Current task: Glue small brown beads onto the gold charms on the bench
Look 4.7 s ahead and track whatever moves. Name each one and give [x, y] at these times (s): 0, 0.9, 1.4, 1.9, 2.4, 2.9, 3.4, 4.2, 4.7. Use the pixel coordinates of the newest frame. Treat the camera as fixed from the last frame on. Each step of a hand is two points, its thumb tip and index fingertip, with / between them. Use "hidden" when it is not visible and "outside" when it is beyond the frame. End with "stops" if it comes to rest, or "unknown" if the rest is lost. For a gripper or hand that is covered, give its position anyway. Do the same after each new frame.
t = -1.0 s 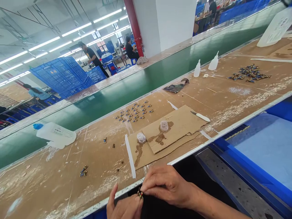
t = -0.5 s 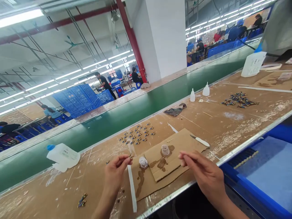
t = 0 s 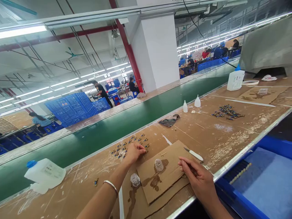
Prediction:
gold and blue charm: outside outside outside [90, 202] [131, 177] [162, 157] [162, 158] [151, 174] outside
left hand: [146, 147]/[144, 150] outside outside [88, 206]/[88, 207] [129, 178]/[127, 180] [159, 157]/[157, 161] [160, 157]/[158, 161] [150, 174]/[144, 176] outside

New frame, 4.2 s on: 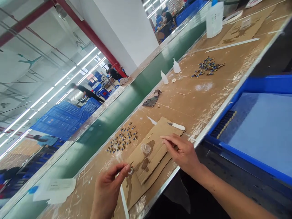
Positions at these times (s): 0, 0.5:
gold and blue charm: [131, 167] outside
left hand: [130, 167]/[129, 169] outside

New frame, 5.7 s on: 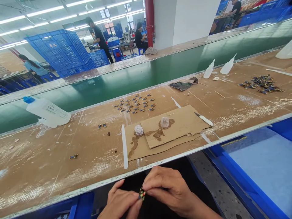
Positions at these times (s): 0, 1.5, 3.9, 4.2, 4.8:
gold and blue charm: [142, 194] [123, 146] hidden hidden hidden
gold and blue charm: [74, 156] [74, 156] [88, 164] [95, 166] [112, 157]
left hand: [136, 194]/[138, 196] [119, 143]/[119, 142] [89, 166]/[92, 164] [96, 166]/[98, 165] [108, 164]/[106, 161]
right hand: [148, 195]/[143, 192] [185, 145]/[180, 139] [193, 126]/[193, 121] stops

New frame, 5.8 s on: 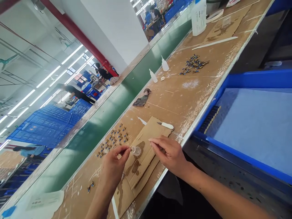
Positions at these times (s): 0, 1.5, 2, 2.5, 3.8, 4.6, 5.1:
gold and blue charm: [132, 149] outside [106, 218] [107, 214] [108, 214] [108, 213] outside
small brown bead: [109, 215] [109, 215] [109, 215] [110, 213] [110, 213] [110, 212] outside
left hand: [130, 149]/[130, 151] outside outside outside [104, 218]/outside [106, 217]/outside outside
right hand: [155, 144]/[149, 142] [154, 147]/[151, 145] [156, 148]/[152, 144] [155, 148]/[151, 143] [157, 148]/[152, 143] [156, 149]/[152, 144] [152, 165]/[146, 162]

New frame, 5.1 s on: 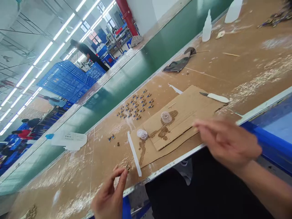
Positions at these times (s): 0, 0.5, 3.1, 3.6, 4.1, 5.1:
gold and blue charm: [128, 168] [153, 191] [153, 202] [155, 201] [125, 147] [129, 93]
small brown bead: [130, 167] [153, 188] [152, 198] [153, 198] hidden hidden
left hand: [125, 173]/[122, 171] [144, 193]/[154, 197] unknown
right hand: [196, 130]/[191, 125] [160, 193]/[155, 190] [162, 204]/[156, 202] [162, 204]/[156, 204] [194, 125]/[186, 122] [192, 111]/[188, 109]

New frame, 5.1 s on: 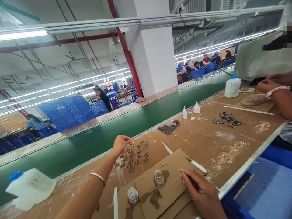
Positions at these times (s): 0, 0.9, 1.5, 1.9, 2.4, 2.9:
left hand: [132, 140]/[130, 142] [97, 208]/[100, 214] [95, 218]/outside outside outside outside
right hand: [185, 177]/[181, 172] [183, 181]/[184, 175] stops

